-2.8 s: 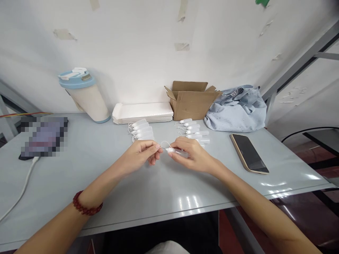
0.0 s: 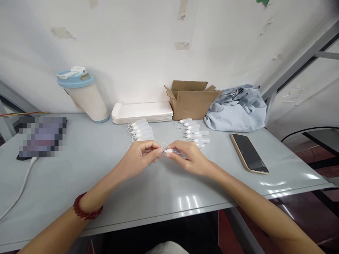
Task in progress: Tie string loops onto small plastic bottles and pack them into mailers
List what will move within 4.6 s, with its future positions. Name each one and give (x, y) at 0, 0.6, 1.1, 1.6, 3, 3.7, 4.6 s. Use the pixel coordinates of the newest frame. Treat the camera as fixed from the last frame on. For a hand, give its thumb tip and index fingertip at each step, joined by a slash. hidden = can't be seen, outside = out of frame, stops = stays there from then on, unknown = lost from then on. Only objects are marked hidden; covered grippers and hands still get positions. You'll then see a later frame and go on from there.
small clear bottle with white cap: (173, 151) (173, 152) (163, 143) (160, 144) (140, 121) stops
small clear bottle with white cap: (200, 145) (200, 145) hidden hidden (194, 144) (176, 149) (177, 148)
left hand: (164, 150)/(162, 157) (165, 152)/(163, 159) (151, 142)/(149, 149) (149, 142)/(145, 148) (128, 124)/(127, 119) (162, 150)/(167, 142) (164, 148)/(165, 153)
right hand: (167, 154)/(167, 155) (167, 156)/(167, 157) (170, 148)/(166, 144) (170, 149)/(167, 143) (199, 145)/(198, 144) (176, 150)/(173, 153) (176, 146)/(171, 152)

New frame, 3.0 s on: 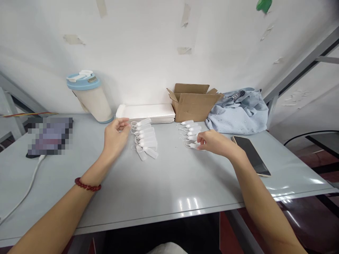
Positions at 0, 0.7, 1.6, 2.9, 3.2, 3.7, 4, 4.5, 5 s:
small clear bottle with white cap: (196, 146) (178, 150) (178, 149) (177, 154) (177, 156) (177, 151) (178, 148) (176, 149) (161, 131)
left hand: (132, 125)/(131, 120) (164, 150)/(169, 143) (166, 149)/(167, 153) (168, 155)/(169, 161) (169, 157)/(170, 164) (167, 152)/(170, 154) (165, 148)/(164, 155) (164, 150)/(164, 156) (148, 134)/(148, 138)
right hand: (200, 147)/(200, 146) (177, 151)/(174, 153) (178, 147)/(173, 153) (176, 155)/(173, 157) (175, 155)/(173, 158) (175, 147)/(175, 154) (171, 149)/(171, 150) (173, 149)/(171, 150) (183, 137)/(181, 133)

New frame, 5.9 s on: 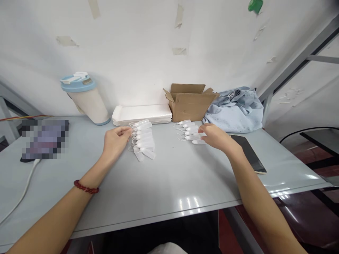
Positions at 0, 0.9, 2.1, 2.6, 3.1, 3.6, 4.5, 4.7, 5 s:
small clear bottle with white cap: (193, 138) (185, 142) (173, 151) (173, 151) (174, 152) (173, 154) (174, 150) (173, 151) (151, 129)
left hand: (133, 130)/(133, 130) (142, 135)/(144, 133) (162, 151)/(164, 155) (162, 151)/(163, 156) (162, 153)/(163, 158) (163, 155)/(164, 161) (162, 150)/(163, 152) (162, 150)/(162, 155) (142, 132)/(141, 136)
right hand: (204, 137)/(199, 135) (182, 143)/(181, 143) (170, 151)/(166, 156) (170, 151)/(166, 155) (170, 153)/(167, 152) (168, 155)/(167, 150) (169, 152)/(169, 146) (168, 154)/(168, 145) (182, 137)/(180, 132)

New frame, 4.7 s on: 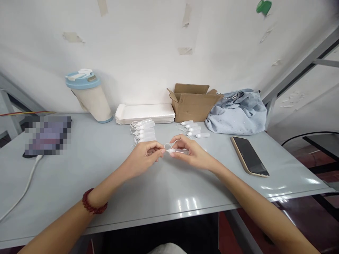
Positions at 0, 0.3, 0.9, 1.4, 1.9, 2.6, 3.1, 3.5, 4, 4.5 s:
small clear bottle with white cap: (177, 151) (155, 128) (149, 130) stops
small clear bottle with white cap: (196, 149) (196, 149) (196, 149) (195, 148) (181, 153) (180, 154) (180, 155) (180, 157) (179, 161) (179, 159)
left hand: (166, 150)/(165, 155) (146, 131)/(144, 135) (139, 130)/(138, 132) (142, 132)/(142, 128) (162, 147)/(163, 150) (165, 151)/(167, 156) (165, 152)/(167, 157) (166, 155)/(167, 162) (165, 160)/(166, 168) (170, 161)/(170, 163)
right hand: (171, 154)/(171, 145) (185, 137)/(183, 132) (193, 146)/(194, 142) (196, 152)/(196, 150) (181, 157)/(177, 158) (180, 158)/(175, 158) (180, 158)/(175, 159) (180, 161)/(175, 162) (179, 166)/(174, 167) (179, 164)/(173, 165)

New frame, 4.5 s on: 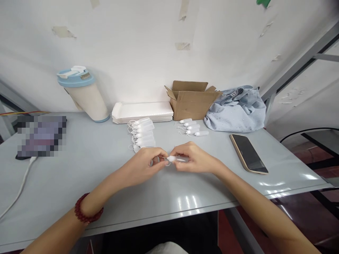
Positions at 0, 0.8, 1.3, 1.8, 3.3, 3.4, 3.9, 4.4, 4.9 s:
small clear bottle with white cap: (177, 159) (180, 162) (152, 131) (148, 133) stops
small clear bottle with white cap: (201, 133) (201, 133) (200, 133) (200, 133) (176, 149) (176, 150) (175, 151) (173, 153) (171, 157)
left hand: (168, 161)/(168, 162) (167, 162)/(168, 169) (141, 135)/(141, 139) (137, 132)/(134, 140) (164, 148)/(162, 157) (164, 148)/(161, 159) (165, 148)/(161, 160) (165, 150)/(160, 161) (166, 153)/(160, 164)
right hand: (177, 163)/(171, 164) (176, 166)/(173, 167) (190, 131)/(189, 128) (201, 135)/(198, 130) (175, 147)/(170, 150) (174, 147)/(170, 150) (173, 148)/(169, 151) (172, 150)/(169, 143) (170, 154)/(167, 145)

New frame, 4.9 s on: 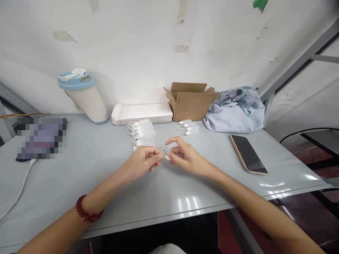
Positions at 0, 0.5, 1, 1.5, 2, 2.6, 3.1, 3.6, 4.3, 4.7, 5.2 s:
small clear bottle with white cap: (170, 158) (171, 155) (171, 162) (171, 159) (154, 137) (150, 140) stops
small clear bottle with white cap: (192, 132) (192, 132) (192, 132) (192, 132) (192, 132) (192, 133) (191, 132) (191, 138) (179, 147) stops
left hand: (165, 154)/(159, 165) (163, 151)/(159, 161) (169, 162)/(162, 170) (166, 156)/(159, 167) (146, 140)/(141, 150) (138, 135)/(135, 137) (137, 129)/(135, 133) (140, 132)/(139, 137) (160, 152)/(161, 154) (162, 155)/(162, 159) (162, 152)/(162, 157)
right hand: (169, 155)/(166, 147) (171, 152)/(168, 145) (168, 158)/(166, 153) (168, 154)/(166, 150) (178, 139)/(177, 133) (200, 134)/(194, 130) (198, 135)/(192, 131) (190, 140)/(188, 139) (177, 141)/(175, 148) (177, 139)/(176, 148) (175, 142)/(174, 149)

